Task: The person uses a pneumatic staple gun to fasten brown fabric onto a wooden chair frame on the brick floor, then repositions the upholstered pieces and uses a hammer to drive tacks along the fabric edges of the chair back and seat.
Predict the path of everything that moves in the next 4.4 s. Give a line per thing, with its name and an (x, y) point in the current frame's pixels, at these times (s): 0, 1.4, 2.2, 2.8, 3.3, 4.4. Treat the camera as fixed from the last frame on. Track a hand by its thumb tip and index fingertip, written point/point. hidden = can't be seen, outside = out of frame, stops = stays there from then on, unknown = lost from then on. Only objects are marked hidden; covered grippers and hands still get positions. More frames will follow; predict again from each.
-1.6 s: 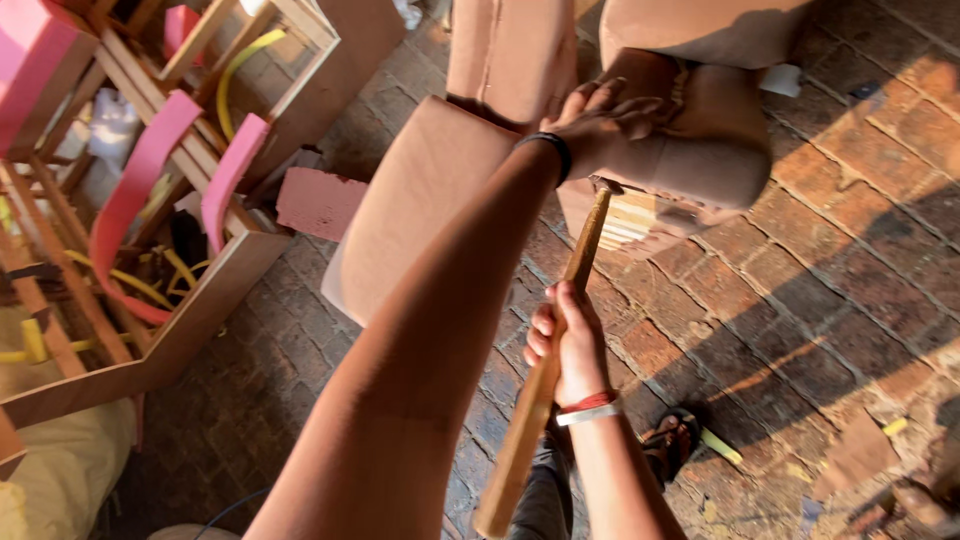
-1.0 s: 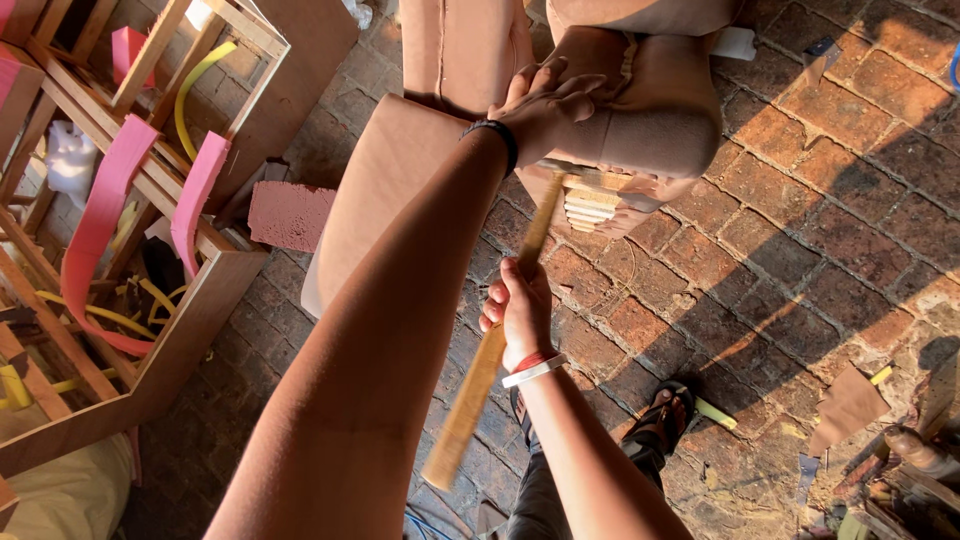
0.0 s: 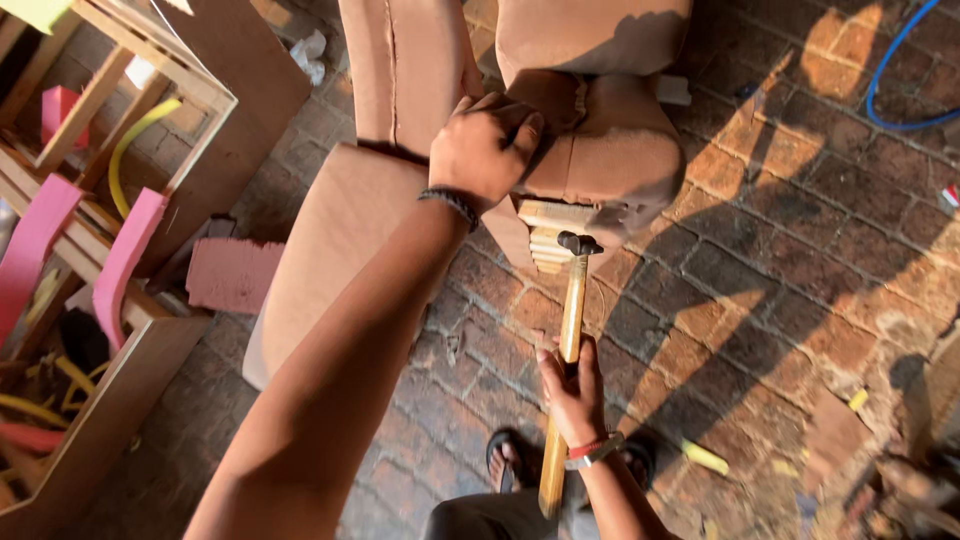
hammer with long wooden handle: (569, 353) (547, 265) (480, 284) (496, 285) (500, 293) (508, 284)
left hand: (539, 120)/(538, 121) (499, 96)/(536, 48) (546, 87)/(557, 45) (544, 83)/(554, 61) (539, 90)/(561, 56) (552, 84)/(572, 46)
right hand: (544, 357)/(556, 347) (540, 263)/(525, 245) (509, 220)/(488, 242) (518, 223)/(502, 246) (520, 225)/(501, 247) (523, 215)/(501, 239)

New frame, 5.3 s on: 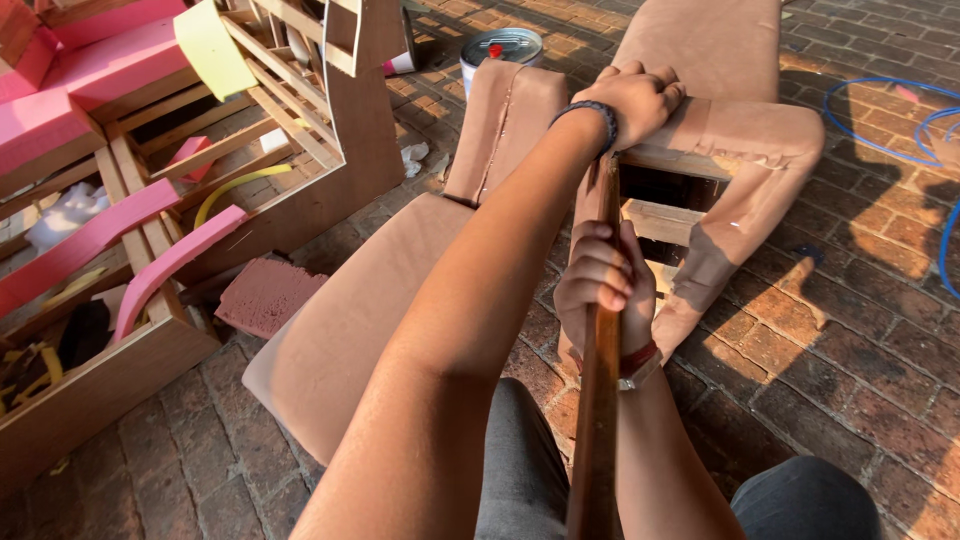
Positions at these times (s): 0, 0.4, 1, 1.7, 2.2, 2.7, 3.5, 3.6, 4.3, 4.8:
hammer with long wooden handle: (605, 293) (623, 309) (647, 303) (678, 329) (663, 337) (652, 340) (643, 358) (645, 358) (624, 355) (559, 273)
left hand: (694, 93)/(705, 81) (665, 174)/(696, 78) (627, 138)/(654, 86) (698, 149)/(700, 102) (717, 157)/(727, 101) (625, 132)/(665, 82) (597, 131)/(630, 75) (597, 127)/(629, 75) (597, 123)/(619, 66) (601, 101)/(623, 80)
right hand: (628, 229)/(605, 239) (643, 267)/(614, 284) (663, 284)/(635, 297) (696, 306)/(667, 316) (684, 319)/(659, 328) (670, 324)/(645, 333) (657, 342)/(632, 351) (658, 346)/(632, 354) (637, 339)/(614, 348) (592, 215)/(576, 224)

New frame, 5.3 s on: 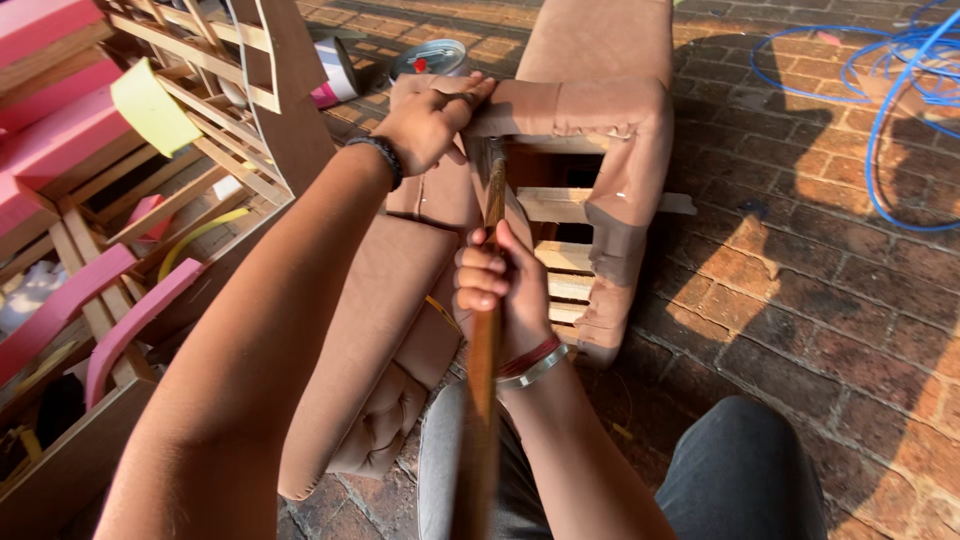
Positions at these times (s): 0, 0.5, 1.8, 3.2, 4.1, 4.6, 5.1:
hammer with long wooden handle: (486, 285) (506, 290) (515, 300) (458, 296) (455, 274) (468, 268) (479, 293)
left hand: (472, 96)/(500, 77) (464, 106)/(493, 81) (493, 138)/(491, 79) (495, 109)/(495, 98) (504, 111)/(507, 88) (498, 109)/(502, 82) (497, 101)/(501, 89)
right hand: (503, 224)/(487, 239) (520, 232)/(502, 251) (524, 269)/(502, 291) (489, 257)/(466, 270) (489, 218)/(472, 231) (501, 212)/(488, 225) (495, 243)/(475, 262)

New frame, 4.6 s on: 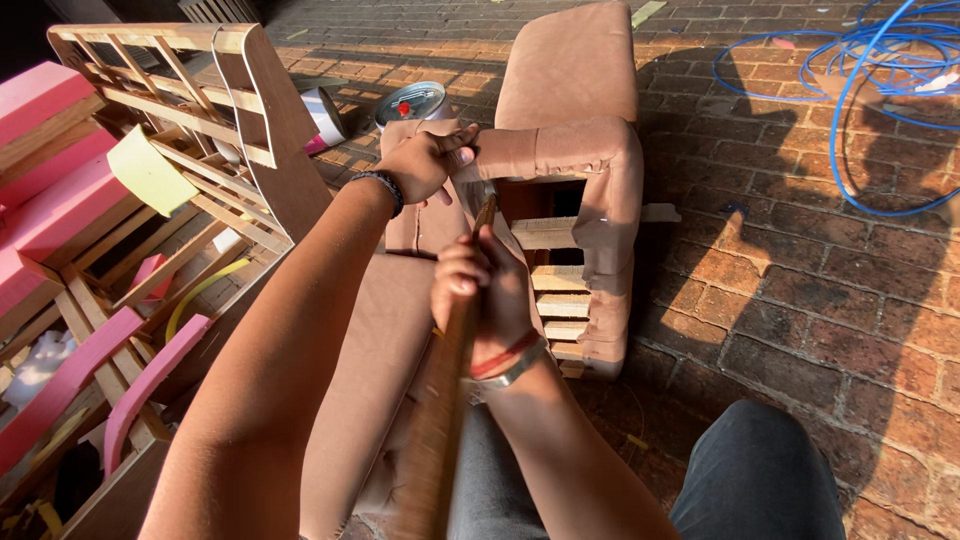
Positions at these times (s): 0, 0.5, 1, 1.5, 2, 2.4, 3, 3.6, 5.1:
hammer with long wooden handle: (465, 297) (477, 319) (515, 327) (520, 330) (520, 330) (478, 292) (473, 296) (497, 297) (475, 302)
left hand: (478, 148)/(479, 123) (476, 141)/(479, 129) (479, 181)/(488, 124) (485, 172)/(478, 121) (482, 164)/(481, 114) (460, 174)/(484, 115) (441, 166)/(486, 111) (461, 174)/(481, 112) (476, 145)/(459, 148)
right hand: (490, 242)/(479, 256) (488, 271)/(470, 290) (518, 310)/(499, 327) (524, 314)/(505, 331) (528, 305)/(509, 322) (498, 239)/(488, 255) (493, 243)/(479, 258) (506, 250)/(491, 268) (493, 254)/(472, 270)

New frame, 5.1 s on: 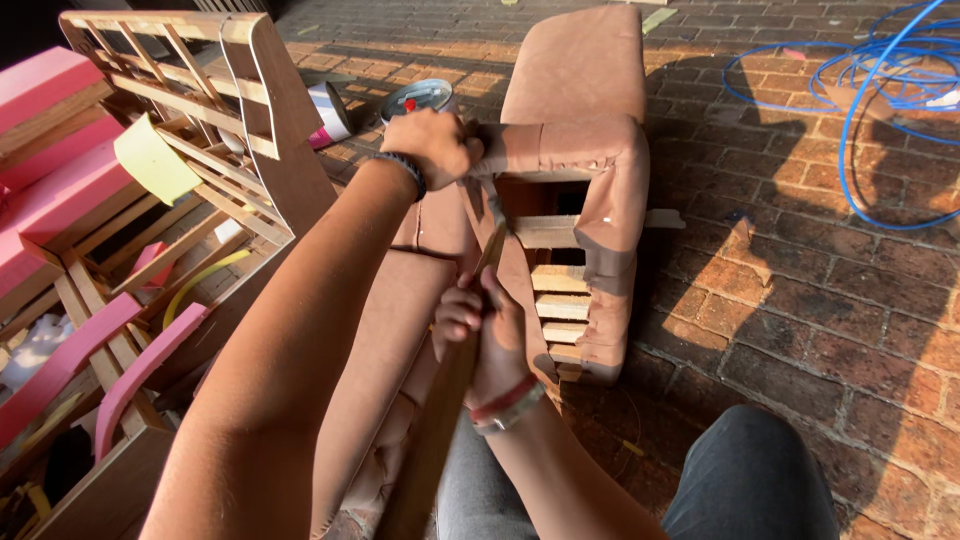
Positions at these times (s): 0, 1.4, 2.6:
hammer with long wooden handle: (474, 303) (467, 301) (450, 283)
left hand: (481, 142)/(463, 145) (481, 162)/(472, 126) (461, 158)/(472, 116)
right hand: (494, 254)/(472, 270) (481, 243)/(474, 263) (490, 230)/(478, 248)

